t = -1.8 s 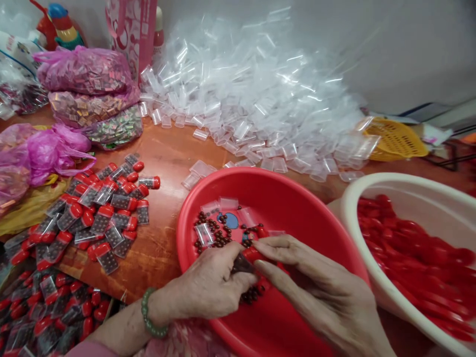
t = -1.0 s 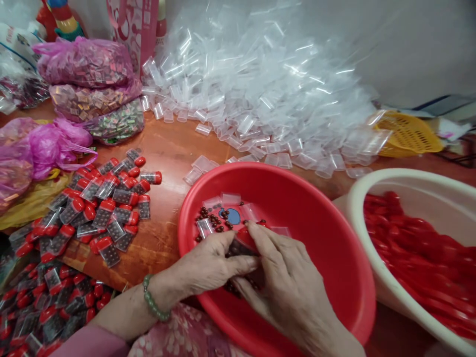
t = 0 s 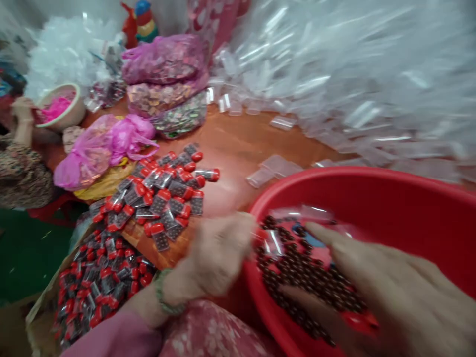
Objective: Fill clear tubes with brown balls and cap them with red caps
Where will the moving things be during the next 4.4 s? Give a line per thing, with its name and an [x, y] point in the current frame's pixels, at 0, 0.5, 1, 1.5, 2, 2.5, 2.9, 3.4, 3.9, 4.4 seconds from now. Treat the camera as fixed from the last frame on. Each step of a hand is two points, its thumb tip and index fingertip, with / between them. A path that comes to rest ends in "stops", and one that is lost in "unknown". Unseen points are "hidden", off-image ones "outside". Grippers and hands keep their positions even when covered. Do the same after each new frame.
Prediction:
clear tube of brown balls with red cap: [251, 238] [157, 181] stops
clear plastic tube: [286, 213] [286, 213] [286, 237] [285, 266] [283, 304] [312, 262] [346, 267] [330, 251] [325, 256] [321, 261]
red plastic basin: [379, 278] [379, 278] [417, 293] [425, 297] [436, 292] [467, 321] [449, 327] stops
left hand: [259, 237]/[264, 253] [172, 184]/[164, 171] [266, 242]/[278, 231] [269, 235]/[287, 238] [270, 236]/[287, 238] [297, 259]/[312, 228] [369, 285]/[380, 250] [350, 267]/[361, 259] [343, 271]/[351, 259] [340, 279]/[357, 274]
right hand: [303, 284]/[295, 246] [314, 209]/[306, 207] [296, 217]/[294, 216] [276, 263]/[271, 266] [293, 316]/[276, 303] [338, 291]/[299, 253] [413, 316]/[362, 288] [397, 302]/[380, 287] [378, 295]/[375, 261] [367, 293]/[362, 283]

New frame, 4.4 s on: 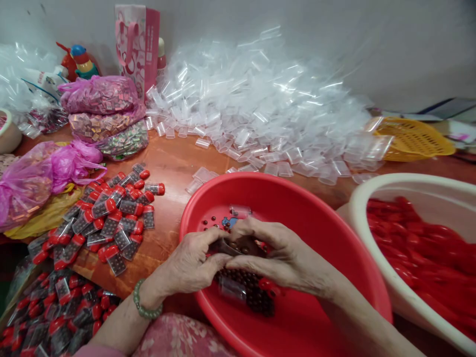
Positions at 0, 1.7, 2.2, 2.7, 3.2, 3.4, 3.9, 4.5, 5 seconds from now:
clear plastic tube: [225, 248] [217, 242] [208, 233] [228, 249] [226, 249] [227, 246] [233, 248] [241, 261] [240, 259]
red cap: hidden hidden hidden [268, 238] [252, 254] [250, 247] [252, 241] [247, 241] [247, 243]
left hand: [230, 257]/[239, 250] [226, 255]/[231, 249] [215, 239]/[219, 234] [243, 259]/[244, 254] [250, 253]/[242, 244] [247, 250]/[245, 241] [250, 255]/[251, 246] [275, 283]/[256, 268] [265, 276]/[253, 270]

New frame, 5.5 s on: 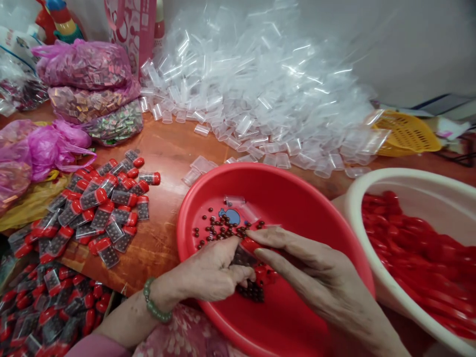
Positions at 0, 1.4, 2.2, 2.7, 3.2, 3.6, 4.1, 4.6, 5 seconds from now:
clear plastic tube: [244, 258] [241, 276] [107, 224] [62, 207] hidden hidden hidden hidden hidden
red cap: [251, 245] [248, 256] [114, 218] [70, 205] hidden hidden hidden hidden hidden
clear plastic tube: [225, 277] [225, 277] [225, 277] [225, 277] [219, 266] [216, 268] [213, 270] [210, 273] [223, 256]
red plastic basin: [274, 258] [274, 258] [274, 258] [274, 258] [274, 258] [274, 258] [266, 253] [267, 250] [275, 259]
right hand: [256, 250]/[246, 237] [230, 274]/[235, 241] unknown

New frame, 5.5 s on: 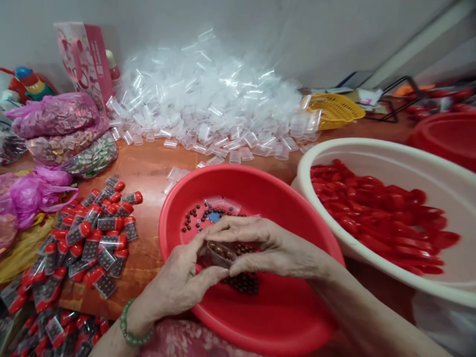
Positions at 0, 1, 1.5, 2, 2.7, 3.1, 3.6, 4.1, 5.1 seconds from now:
clear plastic tube: [218, 256] [215, 251] [216, 250] [211, 246] [202, 250] [203, 251] [222, 252] [225, 252] [180, 240]
red cap: hidden hidden hidden hidden [268, 228] [256, 229] [260, 231] [271, 233] [230, 225]
left hand: [228, 270]/[229, 231] [210, 260]/[222, 252] [217, 252]/[224, 249] [224, 258]/[225, 250] [223, 266]/[215, 252] [223, 264]/[219, 256] [244, 261]/[232, 255] [254, 264]/[242, 256] [206, 244]/[208, 239]
right hand: [232, 273]/[201, 248] [226, 255]/[227, 262] [260, 248]/[261, 250] [271, 257]/[261, 256] [259, 249]/[249, 232] [251, 257]/[231, 241] [247, 247]/[252, 209] [254, 235]/[259, 227] [231, 233]/[228, 211]

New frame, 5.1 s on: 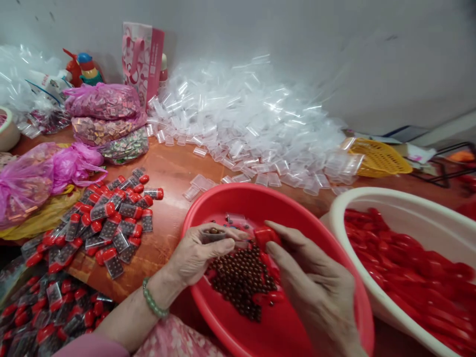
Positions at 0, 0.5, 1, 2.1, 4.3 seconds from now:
clear plastic tube: [213, 237] [226, 256] [222, 257] [225, 254] hidden
red cap: [266, 237] [273, 246] [243, 254] [231, 245] hidden
left hand: [245, 247]/[242, 243] [261, 268]/[241, 268] [266, 276]/[250, 275] [256, 273]/[239, 273] [138, 239]/[142, 221]
right hand: [265, 244]/[266, 223] [272, 253]/[273, 232] [242, 265]/[251, 245] [234, 259]/[227, 241] [266, 237]/[268, 239]

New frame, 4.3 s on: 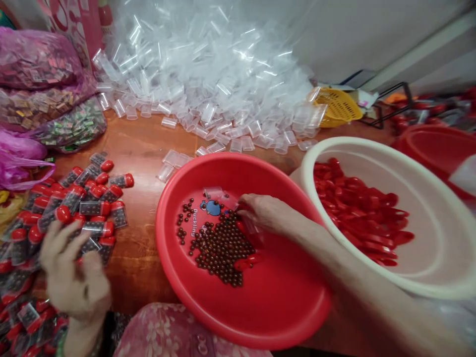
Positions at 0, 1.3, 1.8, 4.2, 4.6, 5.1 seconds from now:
clear plastic tube: hidden hidden [202, 279] [199, 232] [195, 231] [193, 238]
red cap: hidden hidden hidden hidden [273, 213] [217, 225]
red plastic basin: [245, 250] [240, 239] [240, 240] [253, 258] stops
left hand: [97, 252]/[96, 232] [180, 248]/[189, 245] [183, 248]/[192, 244] [213, 241]/[214, 224] [214, 240]/[212, 227] [220, 251]/[211, 236]

